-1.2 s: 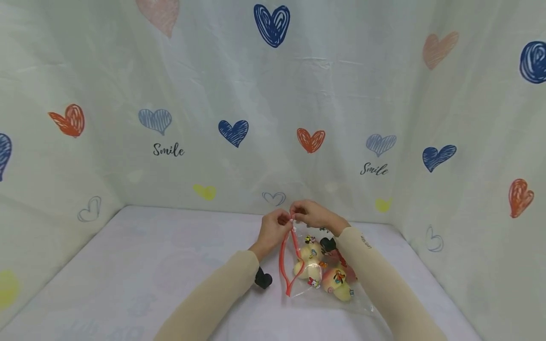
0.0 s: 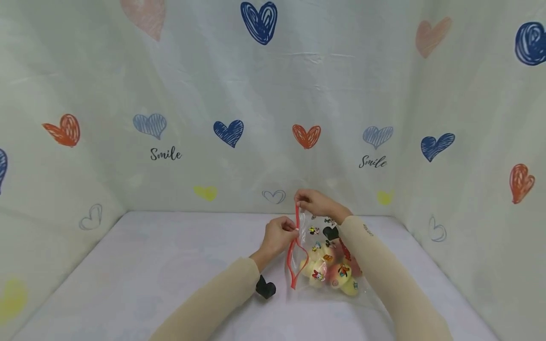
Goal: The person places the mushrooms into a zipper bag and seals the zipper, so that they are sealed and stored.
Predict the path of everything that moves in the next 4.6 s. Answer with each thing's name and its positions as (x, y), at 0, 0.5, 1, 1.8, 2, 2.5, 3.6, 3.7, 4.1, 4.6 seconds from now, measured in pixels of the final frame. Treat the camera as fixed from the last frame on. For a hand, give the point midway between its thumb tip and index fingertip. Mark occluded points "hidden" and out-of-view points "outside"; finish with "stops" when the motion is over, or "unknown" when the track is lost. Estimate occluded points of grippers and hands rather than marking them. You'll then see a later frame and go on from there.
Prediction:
clear red-zipper bag of mushrooms: (328, 255) (329, 254) (331, 254) (333, 254) (335, 254) (335, 252) stops
left hand: (293, 234) (294, 240) (296, 245) (299, 255) (300, 259) (303, 264) (305, 278) (306, 280) (307, 285) (307, 286)
right hand: (294, 206) (296, 204) (297, 203) (300, 201) (300, 200) (302, 198) stops

